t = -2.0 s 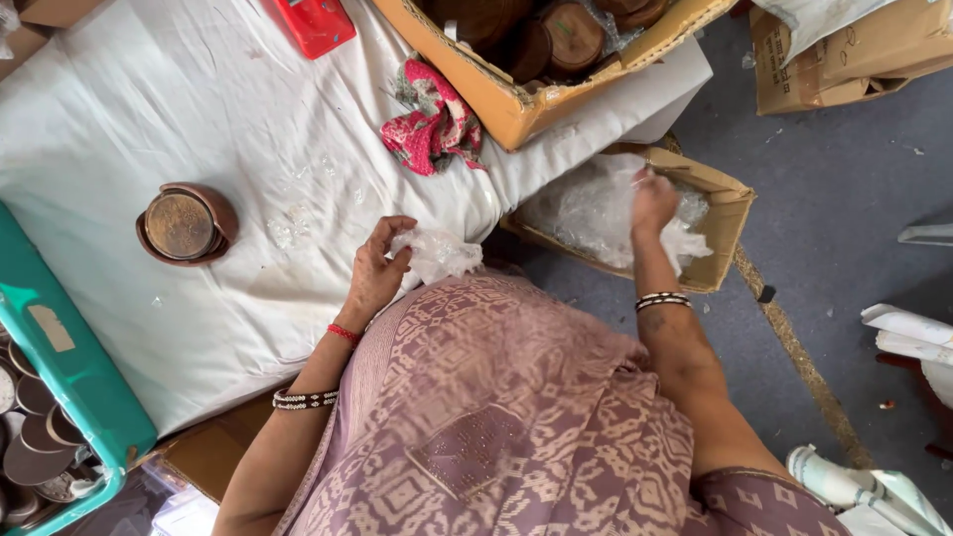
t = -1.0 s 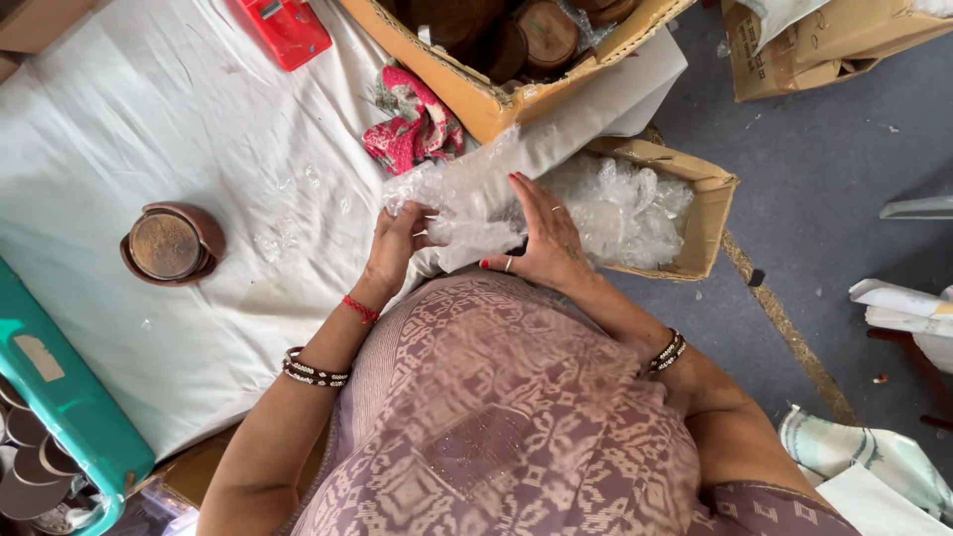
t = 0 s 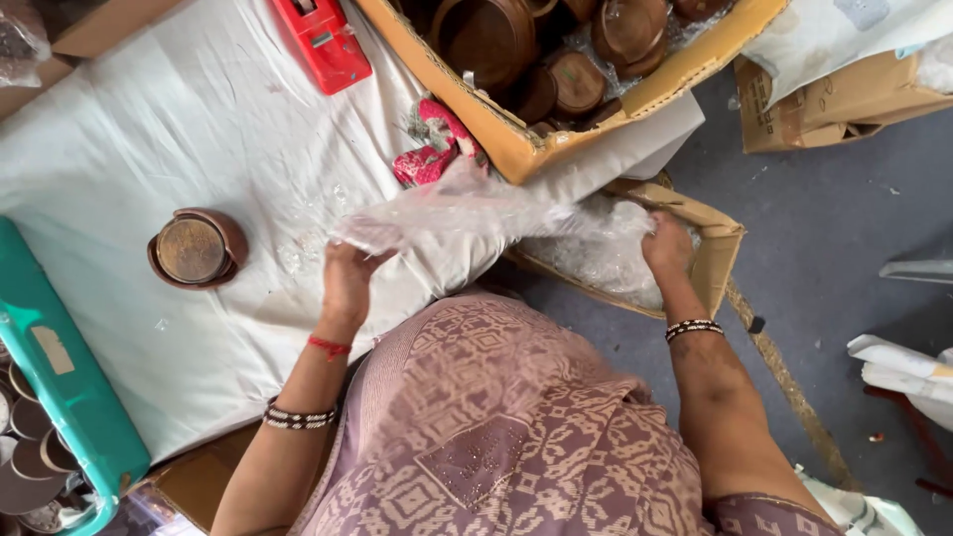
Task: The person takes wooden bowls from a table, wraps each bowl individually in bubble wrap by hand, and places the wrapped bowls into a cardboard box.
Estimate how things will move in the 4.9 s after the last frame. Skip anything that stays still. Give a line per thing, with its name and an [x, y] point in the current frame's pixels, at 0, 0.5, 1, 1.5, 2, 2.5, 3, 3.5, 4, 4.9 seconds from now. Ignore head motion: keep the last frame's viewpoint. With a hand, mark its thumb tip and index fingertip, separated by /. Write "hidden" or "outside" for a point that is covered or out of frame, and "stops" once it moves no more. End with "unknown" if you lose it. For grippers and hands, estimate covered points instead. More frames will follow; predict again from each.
large clear bubble wrap sheet: [459, 214] [423, 216] [428, 253] [432, 241] [398, 274] [430, 254] [427, 259] [405, 266] [433, 257] [384, 225]
small crumpled bubble wrap piece: [622, 231] [668, 284] stops
left hand: [357, 231]/[375, 220] [340, 232]/[356, 228] [386, 271]/[393, 260] [355, 263]/[343, 221] [394, 258]/[372, 229] [385, 278]/[365, 244] [393, 292]/[382, 255] [337, 263]/[350, 256] [387, 294]/[366, 272] [325, 265]/[337, 257]
right hand: [649, 233]/[652, 214] [577, 230]/[587, 218] [459, 272]/[467, 214] [492, 222]/[491, 217] [452, 272]/[449, 259] [474, 220]/[470, 231] [481, 200]/[488, 220] [444, 282]/[428, 221] [465, 218]/[461, 222] [455, 237]/[453, 228]

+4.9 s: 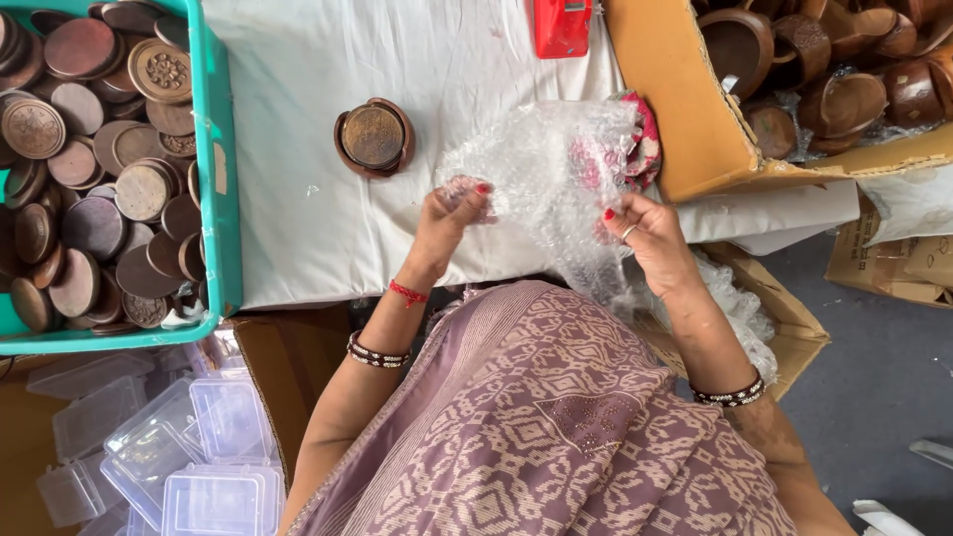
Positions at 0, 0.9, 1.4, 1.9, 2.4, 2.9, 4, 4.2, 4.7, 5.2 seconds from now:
large clear bubble wrap sheet: [548, 182] [571, 182] [618, 194] [578, 189] [506, 203] [447, 190] [466, 193] [492, 203] [540, 203] [515, 191]
left hand: [481, 194]/[490, 193] [524, 209]/[525, 191] [549, 181]/[555, 185] [523, 178]/[521, 195] [471, 215]/[460, 147] [414, 168]/[415, 170] [439, 189]/[430, 176] [471, 197]/[466, 185] [514, 189]/[517, 191] [505, 186]/[492, 149]
right hand: [606, 218]/[603, 211] [635, 198]/[628, 195] [675, 204]/[660, 212] [641, 189]/[634, 210] [556, 185]/[556, 196] [511, 199]/[507, 208] [510, 203]/[512, 214] [536, 197]/[542, 210] [578, 172]/[582, 184] [566, 201]/[557, 192]

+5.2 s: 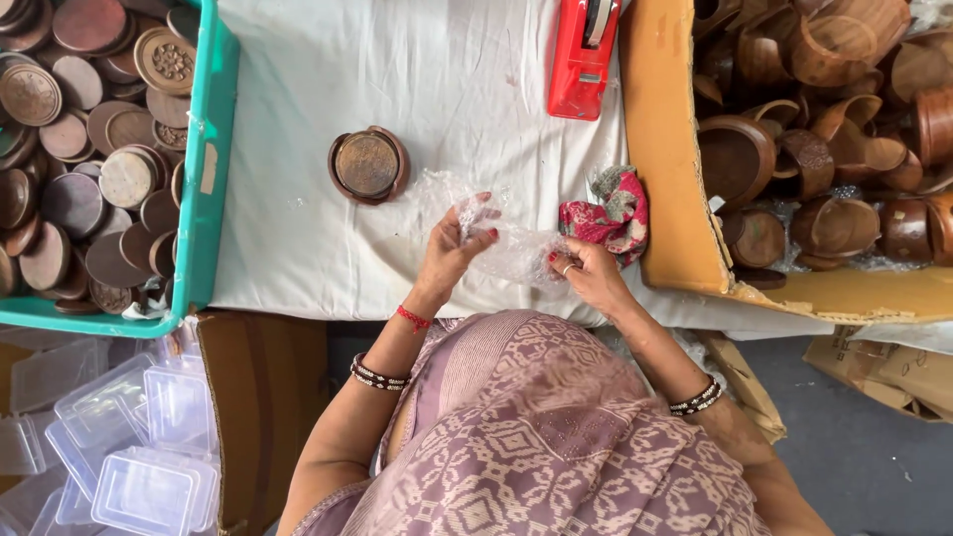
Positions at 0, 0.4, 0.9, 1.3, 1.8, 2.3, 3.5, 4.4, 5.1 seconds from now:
large clear bubble wrap sheet: [503, 241] [512, 247] [470, 232] [451, 229] [443, 237] [416, 205] [435, 231] [433, 219] [435, 223]
left hand: [494, 236]/[489, 199] [501, 248]/[507, 220] [445, 221]/[450, 217] [430, 224]/[438, 210] [427, 221]/[422, 214] [385, 178]/[385, 134] [421, 233]/[430, 216] [424, 221]/[427, 215] [435, 228]/[433, 236]
right hand: [549, 260]/[543, 249] [548, 245]/[544, 243] [504, 237]/[503, 239] [483, 246]/[478, 240] [494, 251]/[486, 245] [456, 264]/[457, 250] [477, 248]/[476, 254] [466, 229]/[456, 226] [456, 234]/[461, 230]

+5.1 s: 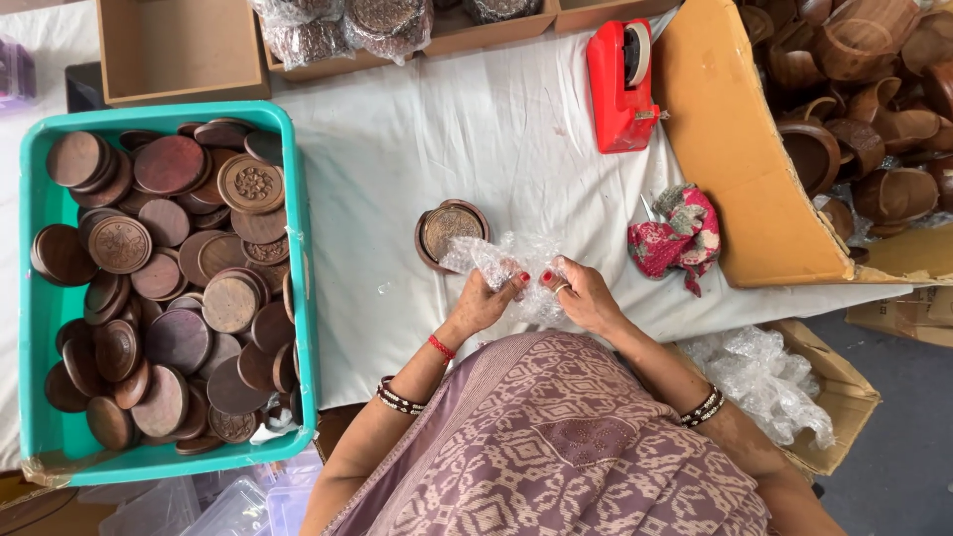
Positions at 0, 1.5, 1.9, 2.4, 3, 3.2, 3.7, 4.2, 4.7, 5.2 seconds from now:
large clear bubble wrap sheet: [521, 272] [512, 256] [541, 299] [543, 294] [547, 300] [544, 289] [545, 290] [552, 297] [546, 263] [546, 280]
left hand: [525, 277]/[523, 285] [458, 234]/[471, 238] [533, 287]/[537, 295] [519, 271]/[520, 277] [528, 274]/[519, 284] [533, 290]/[528, 290] [526, 282]/[525, 278] [537, 302]/[526, 286] [503, 274]/[496, 265] [513, 280]/[510, 261]
right hand: [544, 278]/[545, 272] [549, 276]/[571, 237] [537, 290]/[537, 269] [544, 283]/[548, 278] [542, 279]/[562, 287] [548, 279]/[551, 277] [542, 279]/[548, 277] [538, 281]/[554, 280] [570, 253]/[601, 212] [582, 254]/[593, 255]

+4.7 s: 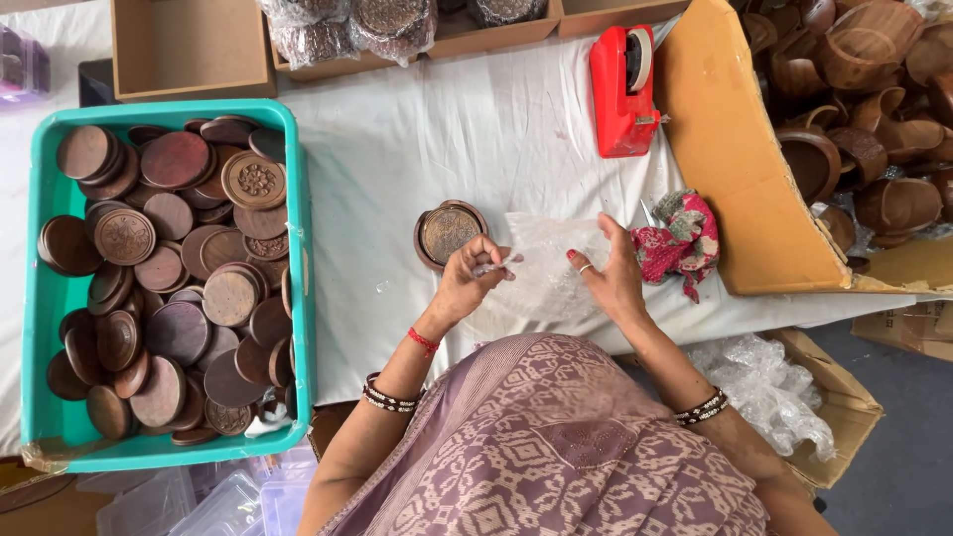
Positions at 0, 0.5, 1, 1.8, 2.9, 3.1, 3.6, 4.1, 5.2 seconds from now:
large clear bubble wrap sheet: [548, 265] [547, 282] [533, 293] [544, 284] [543, 294] [558, 279] [546, 295] [537, 288] [501, 281]
left hand: [504, 274]/[498, 265] [514, 281]/[512, 261] [510, 292]/[523, 276] [502, 264]/[512, 256] [540, 303]/[536, 285] [529, 293]/[519, 294] [541, 341]/[552, 276] [529, 291]/[527, 278] [438, 222]/[443, 231]
right hand: [572, 255]/[604, 215] [583, 257]/[595, 258] [563, 283]/[558, 241] [587, 256]/[580, 262] [560, 267]/[559, 262] [601, 235]/[592, 247] [552, 265]/[557, 259] [537, 278]/[541, 272] [564, 270]/[566, 261]

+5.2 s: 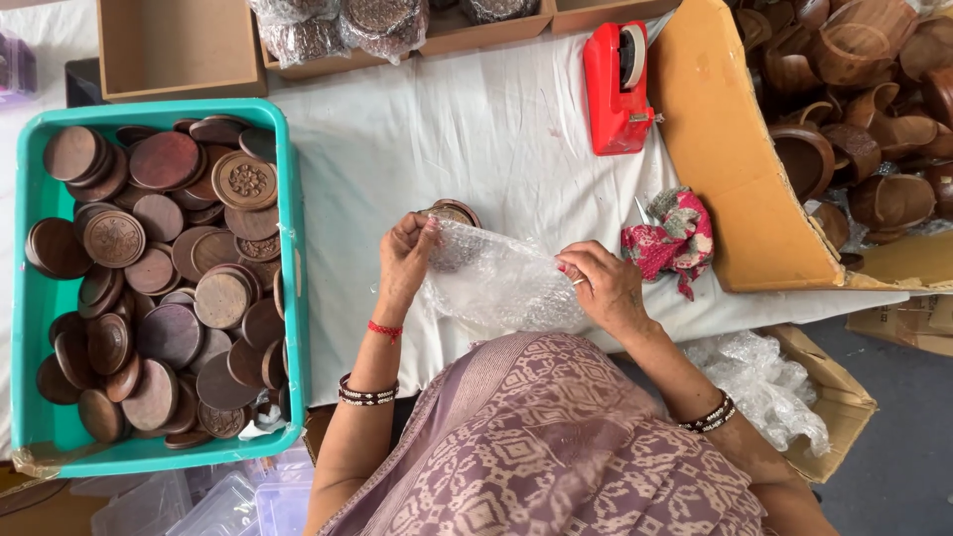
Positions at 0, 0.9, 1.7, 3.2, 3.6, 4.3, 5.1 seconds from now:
large clear bubble wrap sheet: [499, 278] [479, 293] [495, 289] [521, 288] [525, 289] [516, 276] [498, 272]
left hand: [435, 219]/[440, 229] [518, 280]/[522, 247] [483, 248]/[486, 243] [521, 282]/[515, 263] [512, 289]/[515, 274] [484, 249]/[489, 252] [457, 223]/[462, 237]
right hand: [562, 267]/[563, 257] [534, 271]/[535, 260] [548, 276]/[550, 266] [537, 285]/[536, 277] [546, 291]/[545, 281] [546, 275]/[543, 270] [543, 282]/[553, 280]

